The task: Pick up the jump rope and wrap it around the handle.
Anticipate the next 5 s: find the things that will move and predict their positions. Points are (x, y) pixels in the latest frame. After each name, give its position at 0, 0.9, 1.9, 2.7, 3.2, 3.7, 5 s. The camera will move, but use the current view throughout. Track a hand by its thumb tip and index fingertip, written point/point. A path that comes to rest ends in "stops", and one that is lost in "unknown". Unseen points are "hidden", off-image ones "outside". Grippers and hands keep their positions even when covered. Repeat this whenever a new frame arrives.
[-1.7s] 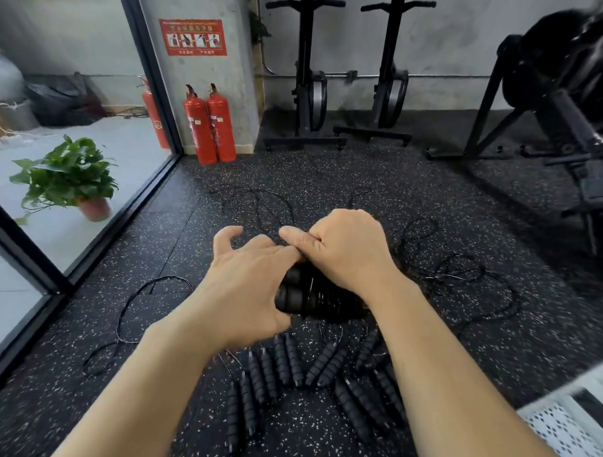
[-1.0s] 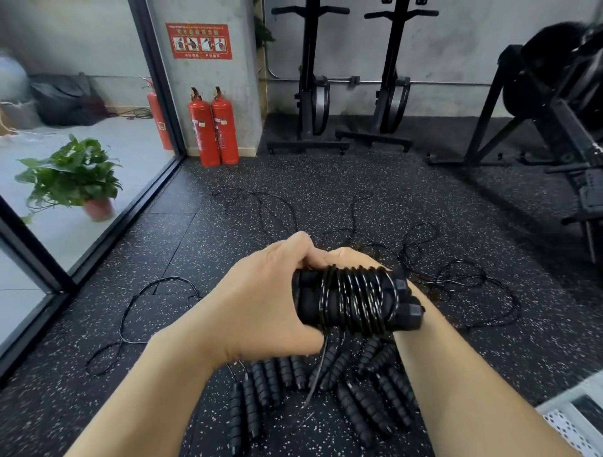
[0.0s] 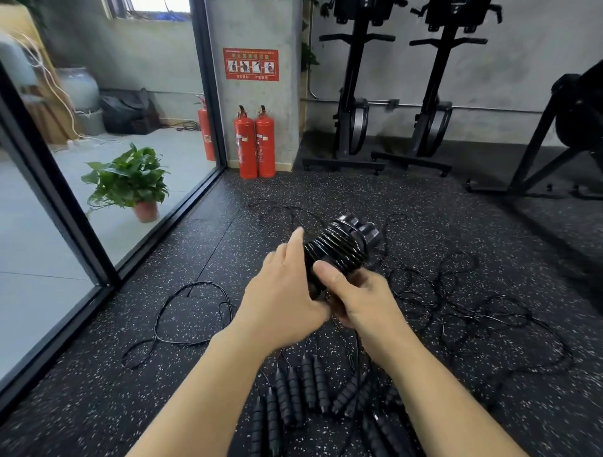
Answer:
black jump rope with foam handles: (337, 247) (303, 248) (390, 347) (375, 271) (313, 259) (368, 325) (305, 230)
left hand: (329, 296)/(305, 227) (289, 266)/(269, 270) (350, 341)/(377, 309) (352, 306)/(343, 275) (289, 281)/(277, 260) (334, 306)/(338, 287) (310, 285)/(311, 273)
right hand: (318, 267)/(325, 278) (314, 283)/(330, 304) (372, 251)/(416, 290) (356, 306)/(356, 318) (310, 306)/(332, 330) (345, 290)/(360, 294) (336, 264)/(322, 287)

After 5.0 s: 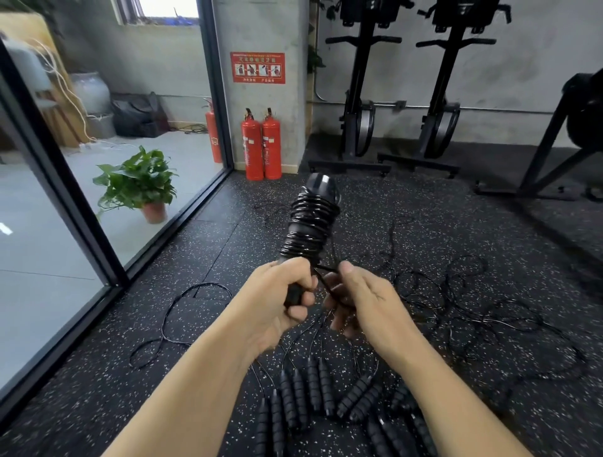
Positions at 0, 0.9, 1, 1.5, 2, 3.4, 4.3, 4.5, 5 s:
black jump rope with foam handles: (309, 231) (317, 233) (320, 233) (317, 231) (311, 235) (346, 245) (339, 239) (337, 244) (351, 251)
left hand: (313, 286)/(314, 274) (328, 278)/(314, 264) (332, 282)/(320, 265) (329, 270)/(322, 263) (322, 269)/(312, 264) (337, 282)/(342, 282) (323, 271)/(338, 279) (322, 289)/(344, 285) (332, 282)/(362, 289)
right hand: (339, 265)/(325, 288) (330, 286)/(325, 284) (339, 285)/(330, 283) (344, 286)/(333, 281) (346, 300)/(328, 293) (327, 292)/(345, 270) (324, 274)/(346, 268) (318, 288)/(345, 285) (323, 298)/(353, 297)

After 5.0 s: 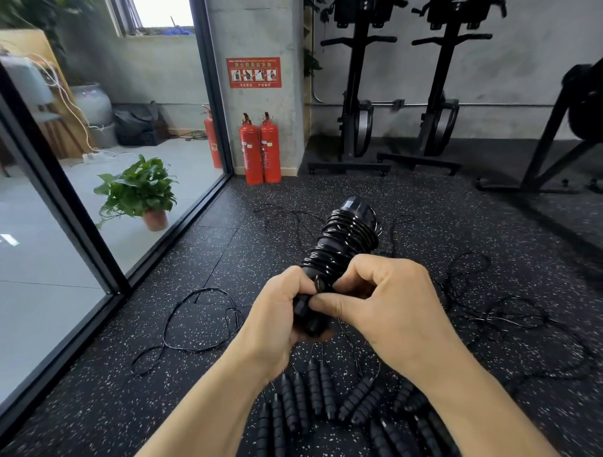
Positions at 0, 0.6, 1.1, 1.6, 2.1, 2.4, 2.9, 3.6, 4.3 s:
black jump rope with foam handles: (334, 254) (344, 256) (335, 257) (318, 254) (314, 254) (314, 252) (322, 254) (335, 254) (347, 247)
left hand: (317, 286)/(345, 293) (330, 276)/(356, 293) (323, 279)/(330, 291) (309, 275)/(296, 299) (308, 281)/(313, 299) (311, 276)/(301, 301) (321, 277)/(322, 291) (326, 276)/(313, 302) (331, 251)/(335, 299)
right hand: (306, 302)/(337, 301) (348, 279)/(353, 288) (338, 283)/(342, 288) (319, 288)/(334, 289) (310, 289)/(328, 296) (314, 289)/(324, 294) (327, 283)/(324, 270) (314, 292)/(335, 280) (329, 281)/(345, 279)

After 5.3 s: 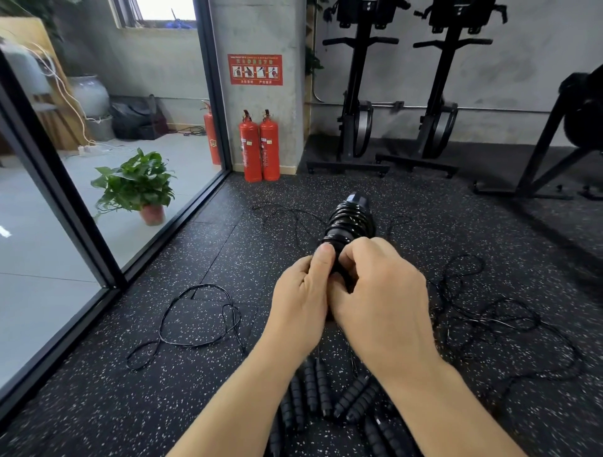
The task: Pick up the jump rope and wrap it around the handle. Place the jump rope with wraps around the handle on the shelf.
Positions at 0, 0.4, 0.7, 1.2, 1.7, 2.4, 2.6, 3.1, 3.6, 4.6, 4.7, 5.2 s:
black jump rope with foam handles: (345, 234) (341, 249) (349, 247) (351, 266) (338, 278) (346, 245) (365, 245) (458, 298) outside hidden hidden hidden
left hand: (335, 243)/(345, 280) (314, 242)/(348, 275) (334, 245)/(332, 283) (329, 250)/(351, 295) (330, 252)/(343, 273) (358, 275)/(319, 219) (374, 288)/(330, 223) (426, 285)/(442, 291) outside unknown
right hand: (327, 271)/(340, 271) (364, 267)/(347, 264) (346, 261)/(347, 277) (367, 247)/(368, 263) (335, 258)/(344, 264) (350, 236)/(336, 249) (355, 248)/(352, 250) (452, 286)/(439, 293) outside unknown

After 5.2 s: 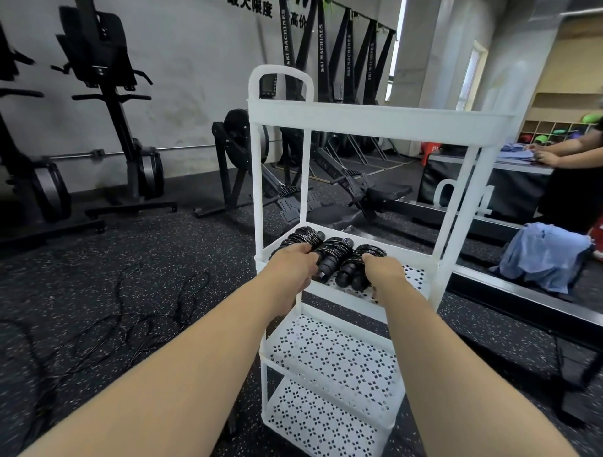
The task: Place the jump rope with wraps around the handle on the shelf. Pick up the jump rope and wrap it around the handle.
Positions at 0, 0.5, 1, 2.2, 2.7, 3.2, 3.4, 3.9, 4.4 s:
left hand: (313, 258)/(312, 246) (253, 246)/(256, 240) outside outside outside outside outside outside outside
right hand: (364, 254)/(366, 269) (307, 228)/(311, 236) outside outside outside outside outside outside outside

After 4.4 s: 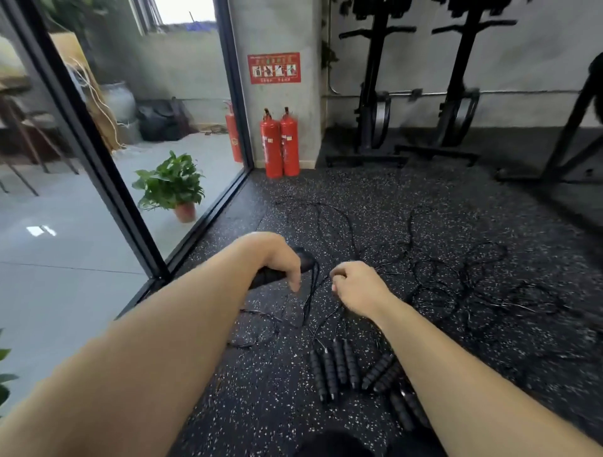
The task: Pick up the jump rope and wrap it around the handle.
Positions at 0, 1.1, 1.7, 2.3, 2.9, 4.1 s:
black jump rope with foam handles: (283, 267) (318, 222) (278, 142) (271, 232) (334, 224) (258, 212)
left hand: (302, 289)/(283, 270) (352, 229)/(344, 215) (308, 119)/(294, 117) (308, 217)/(296, 218) (368, 192)/(369, 194) (289, 202)/(262, 195)
right hand: (339, 276)/(330, 281) (327, 266)/(316, 273) (359, 214)/(352, 230) (363, 165)/(357, 180) (371, 203)/(362, 184) (399, 227)/(397, 230)

